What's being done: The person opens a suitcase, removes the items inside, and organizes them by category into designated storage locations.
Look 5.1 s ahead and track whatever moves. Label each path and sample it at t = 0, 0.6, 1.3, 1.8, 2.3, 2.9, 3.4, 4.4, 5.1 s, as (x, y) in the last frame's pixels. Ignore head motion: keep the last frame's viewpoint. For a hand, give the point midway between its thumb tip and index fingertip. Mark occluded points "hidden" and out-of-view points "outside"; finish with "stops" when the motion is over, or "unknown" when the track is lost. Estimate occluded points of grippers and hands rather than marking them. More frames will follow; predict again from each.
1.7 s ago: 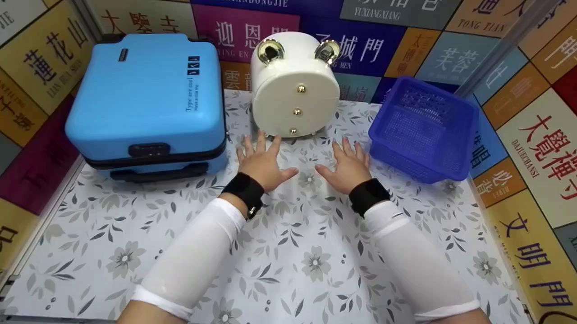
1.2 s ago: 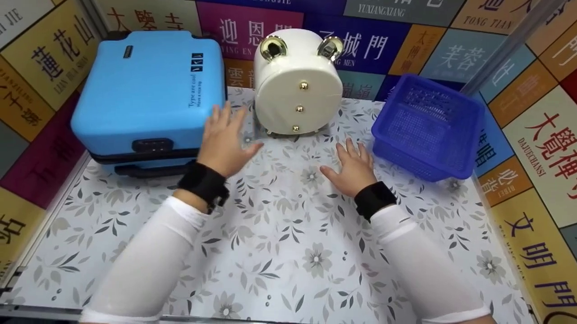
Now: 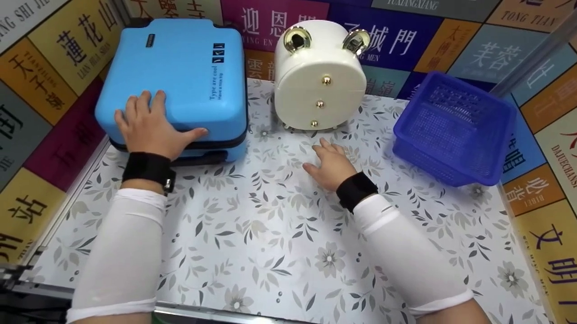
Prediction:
light blue hard-shell suitcase: (176, 89) (176, 91) (175, 94) (177, 94) (180, 95) (182, 97) (182, 101) (188, 101) (182, 102)
right hand: (316, 151) (300, 140) (264, 125) (271, 145) (271, 146) (276, 144) (271, 143) (264, 146) (264, 135)

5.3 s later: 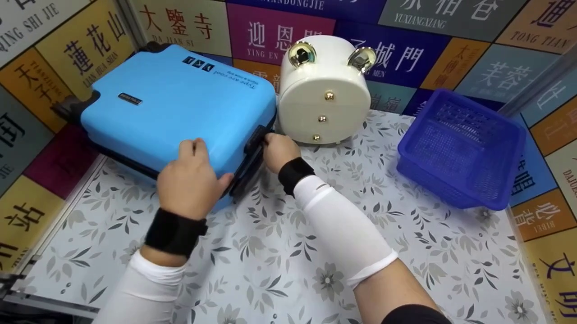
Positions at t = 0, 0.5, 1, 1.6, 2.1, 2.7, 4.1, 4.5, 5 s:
left hand: (221, 153) (210, 150) (224, 146) (167, 126) (158, 126) (138, 122) (155, 133) (159, 134) (161, 137)
right hand: (270, 141) (271, 139) (271, 146) (273, 146) (274, 145) (274, 147) (284, 148) stops

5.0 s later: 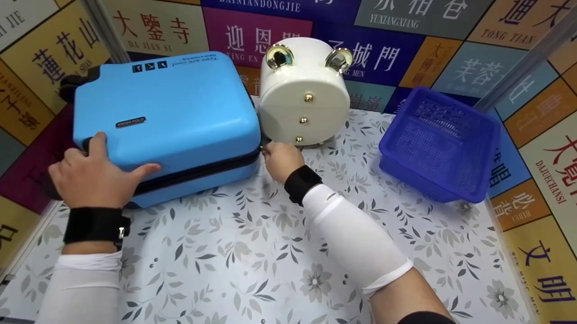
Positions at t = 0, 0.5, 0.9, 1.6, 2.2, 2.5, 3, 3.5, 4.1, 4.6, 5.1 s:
left hand: (137, 145) (143, 149) (146, 150) (154, 155) (164, 163) (171, 162) (209, 160) (184, 155) (183, 155) (186, 151) (194, 141)
right hand: (270, 149) (266, 150) (261, 151) (254, 151) (256, 142) (251, 144) (252, 143) (257, 145) (258, 146) (256, 150) (255, 152)

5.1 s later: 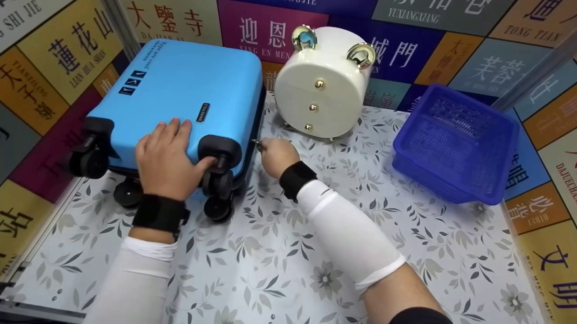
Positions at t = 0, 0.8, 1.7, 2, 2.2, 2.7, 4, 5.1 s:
left hand: (208, 134) (219, 121) (156, 124) (156, 125) (157, 126) (161, 127) (168, 129) (171, 131)
right hand: (267, 147) (271, 150) (271, 150) (272, 152) (273, 153) (276, 156) (280, 160) (275, 167)

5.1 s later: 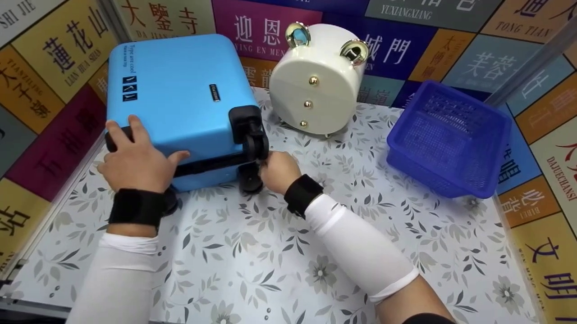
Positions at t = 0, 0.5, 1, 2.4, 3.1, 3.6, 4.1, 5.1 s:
light blue hard-shell suitcase: (180, 106) (181, 106) (178, 105) (174, 104) (169, 105) stops
left hand: (166, 128) (168, 129) (179, 131) (173, 148) (194, 147) (197, 148) (191, 149) (192, 147)
right hand: (270, 163) (261, 163) (261, 153) (269, 135) (267, 136) (258, 146) (265, 140) (252, 154)

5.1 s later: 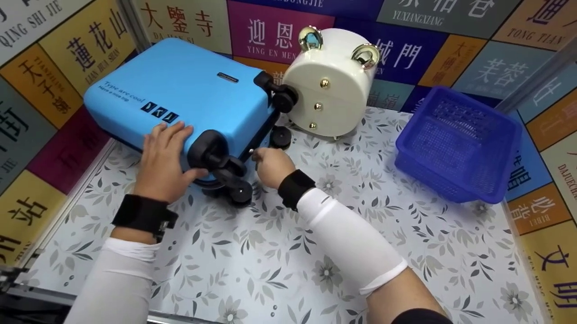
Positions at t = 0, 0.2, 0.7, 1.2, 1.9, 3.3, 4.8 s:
light blue hard-shell suitcase: (182, 106) (182, 107) (178, 105) (180, 104) (173, 106) (170, 107) (167, 112)
left hand: (206, 145) (207, 144) (213, 141) (213, 136) (214, 138) (212, 127) unknown
right hand: (263, 154) (261, 153) (262, 144) (263, 143) (261, 155) (269, 157) (254, 172)

